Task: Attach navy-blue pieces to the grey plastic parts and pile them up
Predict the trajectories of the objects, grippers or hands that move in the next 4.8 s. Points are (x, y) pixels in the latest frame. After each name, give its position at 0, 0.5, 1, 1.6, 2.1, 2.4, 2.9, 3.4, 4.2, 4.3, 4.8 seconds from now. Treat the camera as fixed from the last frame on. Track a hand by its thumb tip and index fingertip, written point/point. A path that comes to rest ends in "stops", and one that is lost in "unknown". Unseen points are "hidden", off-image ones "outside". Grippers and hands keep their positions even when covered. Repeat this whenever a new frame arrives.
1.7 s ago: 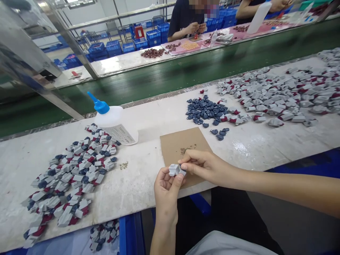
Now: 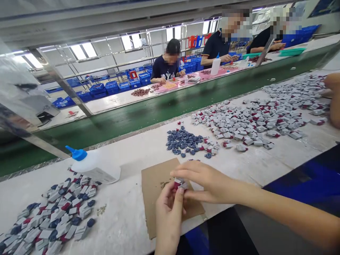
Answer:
grey plastic part with red tip: (180, 185) (153, 195) (141, 208) (152, 218) (153, 218) (150, 218) (155, 219) (96, 244) (108, 221) stops
navy-blue piece: hidden (191, 161) (166, 190) (155, 204) (152, 209) (150, 212) (160, 216) (100, 229) (109, 212) stops
left hand: (183, 184)/(182, 179) (151, 201)/(155, 193) (139, 215)/(145, 209) (154, 219)/(155, 215) (156, 220)/(157, 217) (154, 218)/(154, 215) (160, 217)/(163, 214) (111, 218)/(107, 219) (111, 216)/(100, 205) (115, 212)/(105, 201) (119, 205)/(116, 198)
right hand: (186, 193)/(173, 174) (190, 163)/(188, 163) (169, 189)/(166, 190) (156, 206)/(152, 198) (154, 211)/(152, 209) (154, 212)/(150, 215) (158, 208)/(154, 220) (194, 144)/(193, 143) (177, 123)/(177, 121) (178, 124)/(179, 122) (174, 127)/(175, 124)

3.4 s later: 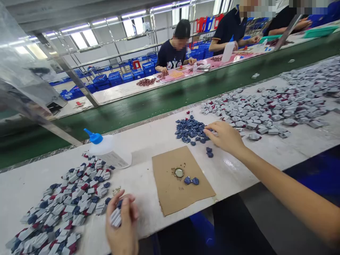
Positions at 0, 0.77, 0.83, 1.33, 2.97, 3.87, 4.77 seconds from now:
grey plastic part with red tip: (116, 217) (124, 200) stops
navy-blue piece: (120, 205) (124, 193) stops
navy-blue piece: hidden (219, 144) (219, 144) (219, 144) (219, 144) (218, 143) (230, 153)
left hand: (129, 196)/(125, 198) (127, 196)/(116, 185) (130, 192)/(121, 182) (134, 186)/(131, 180) (134, 187)/(134, 181) (143, 193)/(141, 184) (224, 132)/(219, 130)
right hand: (206, 131)/(205, 131) (186, 112)/(186, 110) (187, 113)/(187, 112) (183, 116)/(184, 114) (189, 117)/(189, 114) (223, 140)/(219, 144) (238, 153)/(229, 148)

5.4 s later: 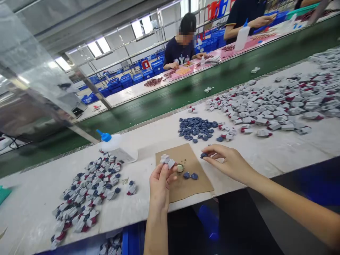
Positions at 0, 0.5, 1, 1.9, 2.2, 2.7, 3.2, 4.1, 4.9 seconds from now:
grey plastic part with red tip: (167, 161) (153, 187) (156, 190) (167, 183) (170, 185) (156, 174) (148, 168) hidden hidden
navy-blue piece: (204, 155) (184, 163) (174, 178) (183, 179) (172, 177) (158, 174) (147, 172) hidden hidden
grey plastic part with red tip: (209, 89) (209, 89) (209, 89) (209, 89) (209, 89) (175, 104) (167, 113) (178, 143) (158, 181)
left hand: (167, 165)/(170, 162) (157, 187)/(155, 185) (162, 189)/(158, 189) (170, 185)/(169, 186) (176, 186)/(171, 176) unknown
right hand: (206, 158)/(201, 153) (179, 167)/(175, 167) (164, 181)/(160, 179) (152, 148)/(148, 164) (153, 158)/(151, 180) (171, 105)/(173, 102) (166, 116)/(164, 114) (179, 146)/(170, 145) (215, 150)/(207, 147)

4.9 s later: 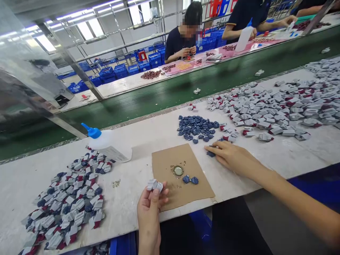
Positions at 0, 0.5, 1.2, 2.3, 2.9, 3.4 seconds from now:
grey plastic part with red tip: (155, 186) (155, 186) (150, 188) (152, 189) (156, 192) (157, 192)
navy-blue piece: (211, 153) (189, 162) (186, 168) (184, 169) (176, 178) (172, 185)
left hand: (157, 185)/(157, 183) (163, 186)/(162, 183) (157, 188)/(151, 179) (158, 189)/(155, 186) (163, 193)/(158, 191) (164, 193)/(160, 190)
right hand: (217, 152)/(207, 148) (192, 163)/(185, 163) (179, 173)/(178, 169) (177, 170)/(175, 168) (169, 180)/(165, 177) (166, 186)/(162, 184)

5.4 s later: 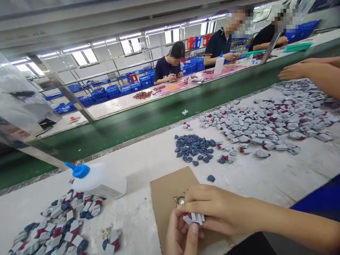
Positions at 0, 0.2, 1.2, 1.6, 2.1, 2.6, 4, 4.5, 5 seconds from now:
grey plastic part with red tip: (194, 218) (190, 224) (151, 254) (147, 254) outside outside outside (109, 237) (112, 238)
navy-blue piece: (211, 178) (207, 182) (185, 198) (185, 201) (185, 206) (180, 234) (191, 252) hidden hidden
grey plastic part with red tip: (185, 112) (185, 112) (185, 112) (185, 112) (185, 112) (185, 112) (185, 112) (130, 135) (145, 165)
right hand: (197, 225)/(179, 216) (210, 200)/(195, 179) (187, 203)/(180, 200) (183, 201)/(179, 201) (188, 205)/(185, 205) (182, 237)/(176, 235) (155, 200)/(146, 222) (123, 139)/(125, 135) (142, 173)/(131, 169)

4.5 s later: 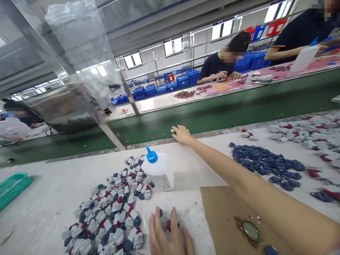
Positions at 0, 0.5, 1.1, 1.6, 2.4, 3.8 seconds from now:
grey plastic part with red tip: (174, 130) (197, 166) outside outside outside outside
navy-blue piece: hidden hidden (265, 180) (264, 190) (250, 224) outside
left hand: (181, 222)/(176, 212) (189, 229)/(180, 215) outside/(242, 246) outside outside outside
right hand: (171, 133)/(172, 130) (198, 173)/(187, 166) (274, 186)/(265, 181) (277, 201)/(266, 196) (262, 235)/(252, 230) outside

